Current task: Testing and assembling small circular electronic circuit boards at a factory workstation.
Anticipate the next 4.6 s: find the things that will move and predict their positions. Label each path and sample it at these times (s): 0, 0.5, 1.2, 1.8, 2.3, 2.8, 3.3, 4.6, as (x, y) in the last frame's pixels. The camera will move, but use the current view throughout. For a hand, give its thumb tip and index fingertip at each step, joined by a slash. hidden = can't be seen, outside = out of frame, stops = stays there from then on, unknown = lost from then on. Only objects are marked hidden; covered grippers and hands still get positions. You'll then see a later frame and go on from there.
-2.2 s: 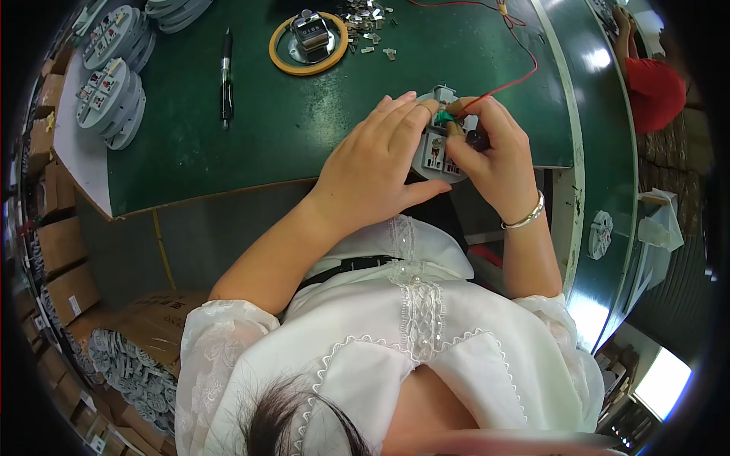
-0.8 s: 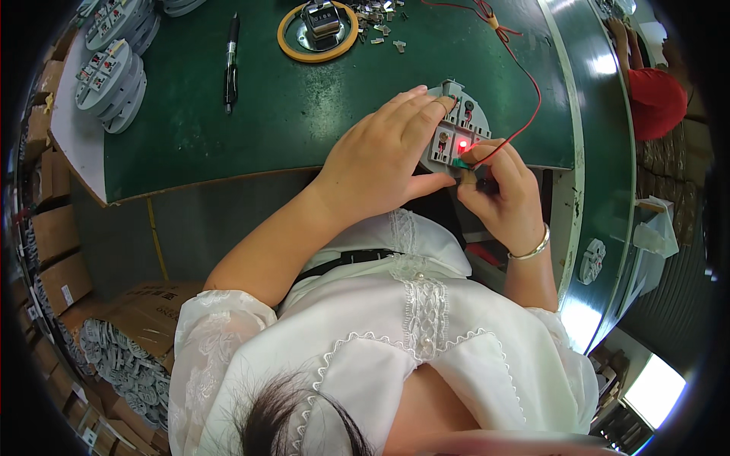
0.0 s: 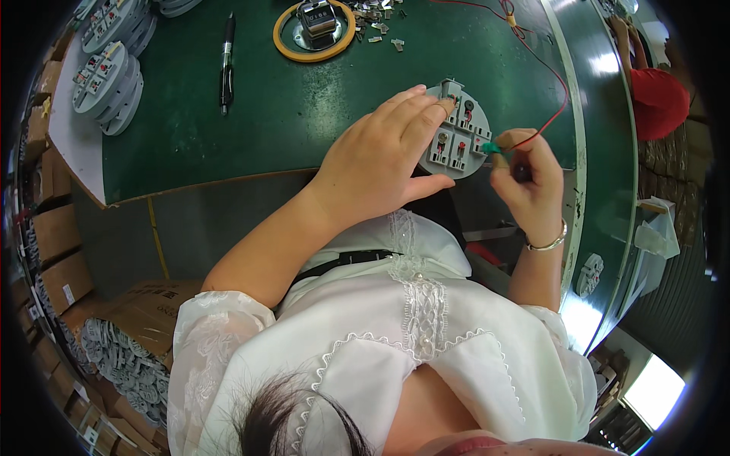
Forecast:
round grey circuit board: (449, 131) (446, 130) (522, 105) (626, 114) (660, 211) stops
green test connector with red wire: (490, 148) (480, 145) (466, 107) stops
small dark-handled screwdriver: (521, 172) (508, 171) (557, 166) (599, 152) (587, 99) (571, 98) stops
left hand: (441, 179)/(448, 105) (438, 178)/(446, 104) (458, 167)/(460, 82) (357, 12)/outside (333, 7)/outside (482, 225)/(499, 223) (453, 223)/(467, 213) (453, 199)/(457, 198)
right hand: (494, 160)/(503, 143) (488, 160)/(494, 143) (540, 149)/(552, 124) (620, 113)/(610, 116) (591, 91)/(589, 87) (571, 87)/(570, 83) stops

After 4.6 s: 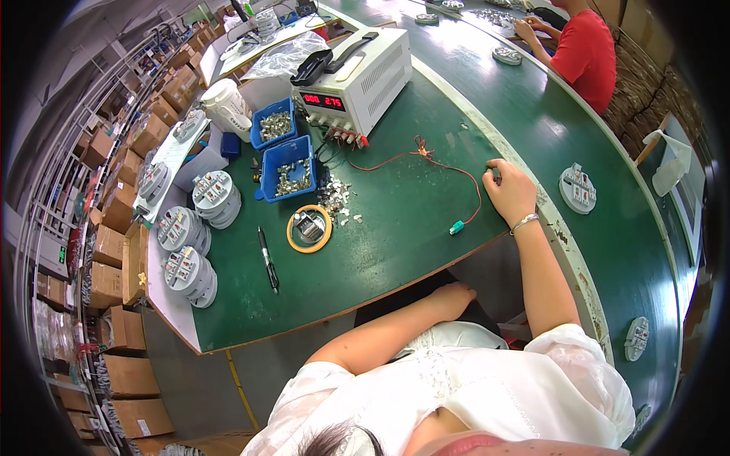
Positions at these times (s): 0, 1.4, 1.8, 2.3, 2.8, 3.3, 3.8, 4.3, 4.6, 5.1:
round grey circuit board: (506, 56) (506, 56) (506, 56) (506, 56) (506, 56) (506, 56) (506, 56) (506, 56) (513, 33) (409, 93)
small dark-handled screwdriver: (496, 177) (495, 179) (494, 174) (492, 168) (481, 141) (477, 147) hidden hidden hidden (512, 86)
left hand: (462, 303)/(468, 300) (458, 307)/(462, 304) (460, 308)/(463, 304) (462, 292)/(463, 289) (450, 286)/(453, 285) (441, 295)/(448, 293) (413, 219)/(410, 185) (421, 185)/(424, 158) (417, 186)/(422, 155) (406, 241)/(396, 202)

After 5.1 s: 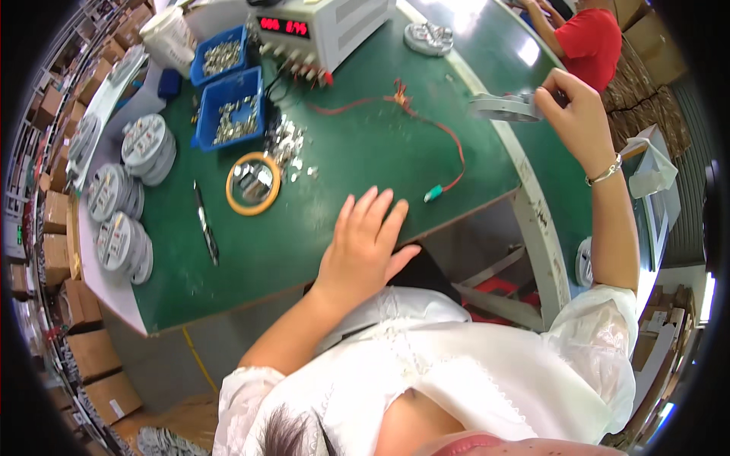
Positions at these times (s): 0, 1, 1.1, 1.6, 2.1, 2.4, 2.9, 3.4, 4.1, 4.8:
round grey circuit board: (505, 107) (320, 259) (322, 263) (322, 272) (311, 278) (309, 278) (312, 282) (312, 282) (304, 285) (301, 287)
small dark-handled screwdriver: (560, 99) hidden hidden hidden (315, 227) (309, 215) (304, 262) (303, 274) stops
small metal contact clip: hidden hidden hidden hidden hidden (294, 218) (285, 267) (287, 279) (294, 283) (294, 286)
left hand: (405, 247)/(403, 205) (305, 296)/(292, 282) (305, 299)/(294, 288) (299, 288)/(293, 294) (296, 287)/(289, 291) (292, 288)/(284, 287) (281, 271)/(273, 267) (294, 295)/(283, 285) (293, 291)/(289, 290) unknown
right hand: (542, 90)/(550, 97) (329, 277)/(320, 261) (328, 281)/(321, 263) (324, 294)/(319, 272) (302, 234)/(302, 223) (298, 221)/(299, 209) (289, 275)/(292, 264) (292, 283)/(288, 274) (294, 281)/(297, 278) (293, 283)/(298, 281)

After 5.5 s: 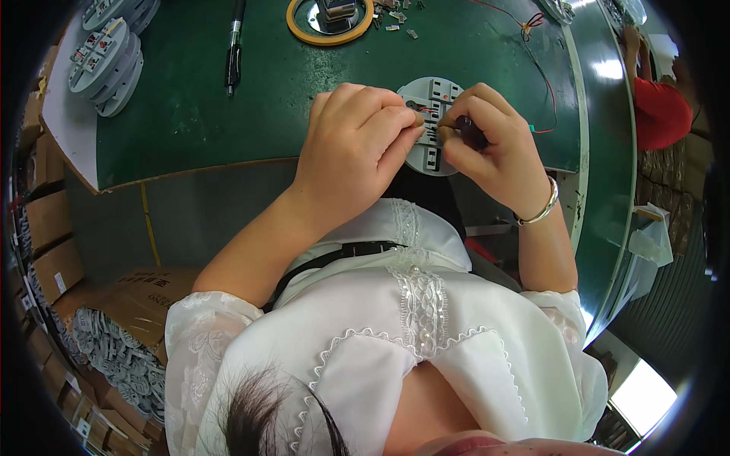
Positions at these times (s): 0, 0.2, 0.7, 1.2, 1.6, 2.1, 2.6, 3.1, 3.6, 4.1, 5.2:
round grey circuit board: (433, 127) (433, 127) (428, 135) (432, 126) (431, 127) (412, 127) (444, 130) (466, 123) (466, 123) (466, 123) (445, 124)
small dark-handled screwdriver: (470, 131) (468, 135) (460, 148) (453, 142) (467, 138) (441, 170) (446, 37) (520, 85) (499, 109) (490, 107) (488, 120)
small metal contact clip: (436, 128) (434, 130) (427, 143) (427, 130) (430, 127) (410, 130) hidden hidden hidden hidden hidden
small metal contact clip: hidden hidden hidden hidden hidden hidden (416, 34) (466, 81) (455, 108) (447, 112) (450, 119)
left hand: (413, 131)/(411, 121) (413, 134)/(413, 124) (406, 144)/(409, 132) (412, 132)/(415, 122) (412, 128)/(413, 121) (391, 136)/(389, 128) (427, 134)/(429, 122) (455, 92)/(453, 75) (442, 122)/(443, 107) (432, 118)/(436, 106) (423, 129)/(420, 116)
right hand: (450, 141)/(452, 125) (448, 143)/(451, 129) (443, 154)/(445, 138) (437, 150)/(442, 137) (443, 143)/(445, 127) (422, 159)/(416, 136) (429, 36)/(432, 20) (476, 85)/(469, 82) (467, 117)/(465, 114) (456, 113)/(457, 111) (458, 123)/(458, 118)

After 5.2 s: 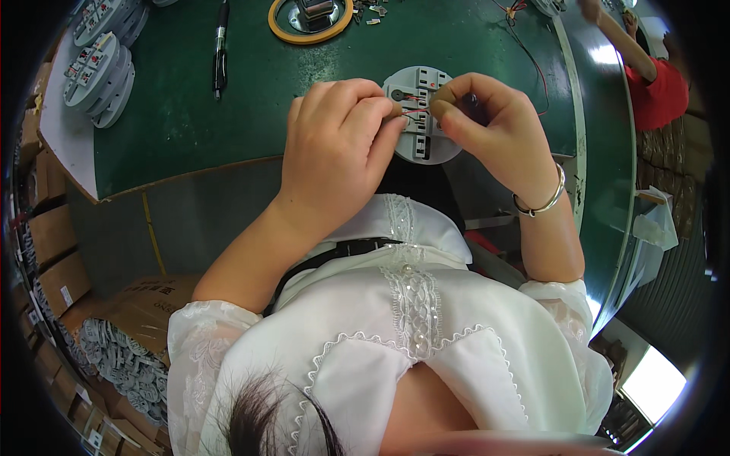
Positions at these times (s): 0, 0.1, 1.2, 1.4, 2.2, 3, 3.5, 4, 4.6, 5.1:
round grey circuit board: (421, 115) (420, 117) (423, 128) (446, 131) (440, 119) (435, 121) (435, 115) (467, 107) (447, 64) (449, 131)
round grey circuit board: (550, 5) (550, 5) (550, 5) (550, 5) (550, 5) (550, 5) (550, 5) (550, 5) outside (585, 118)
small dark-handled screwdriver: (472, 108) (467, 118) (479, 157) (567, 147) (515, 107) (529, 133) (474, 130) (598, 55) (630, 37) (615, 188)
left hand: (399, 123)/(393, 108) (391, 124)/(386, 109) (400, 149)/(410, 138) (422, 153)/(437, 143) (418, 139)/(429, 127) (413, 146)/(423, 132) (416, 139)/(428, 122) (467, 148)/(515, 86) (577, 11)/outside (551, 128)/(519, 57)
right hand: (439, 114)/(438, 109) (441, 121)/(439, 112) (471, 150)/(464, 113) (595, 118)/(587, 72) (562, 84)/(537, 36) (594, 112)/(525, 130) (551, 112)/(491, 139) (630, 65)/(619, 56) outside (631, 127)/(622, 133)

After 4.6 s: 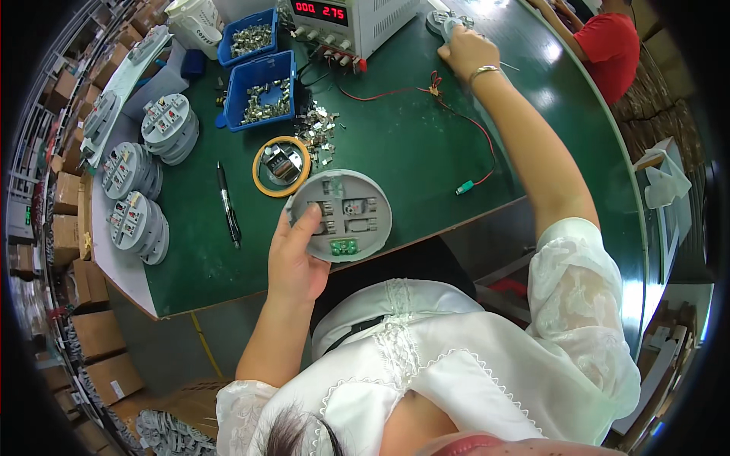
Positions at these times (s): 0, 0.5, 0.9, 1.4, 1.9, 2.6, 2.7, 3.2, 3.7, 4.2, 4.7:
round grey circuit board: (340, 215) (365, 246) (359, 248) (336, 268) (286, 237) (276, 242) stops
round grey circuit board: (449, 26) (499, 164) (473, 196) (409, 225) (344, 235) (337, 239) (337, 239) (341, 236) (328, 245) (323, 252) (325, 250)
green test connector with red wire: (465, 187) (465, 187) (465, 187) (465, 187) (465, 187) (433, 215) (429, 215) (389, 200) (376, 205) (390, 241) (406, 238)
small dark-handled screwdriver: (497, 63) (521, 221) (463, 251) (428, 250) (390, 248) (428, 247) (429, 239) (377, 222) (352, 237) (352, 269) (367, 267)
left hand: (318, 214)/(314, 185) (340, 262)/(347, 215) (314, 252)/(322, 218) (272, 247)/(302, 229) (298, 237)/(282, 225) (385, 242)/(381, 223) (384, 247)/(374, 222) (364, 260)/(326, 214) (354, 267)/(315, 225) (345, 269)/(310, 229) (347, 269)/(314, 229)
right hand: (441, 41)/(464, 37) (517, 160)/(513, 170) (486, 206)/(475, 205) (427, 235)/(415, 217) (343, 261)/(331, 243) (406, 239)/(403, 232) (402, 234)/(399, 224) (360, 228)/(355, 216) (340, 238)/(330, 226) (341, 269)/(331, 256) (357, 266)/(347, 255)

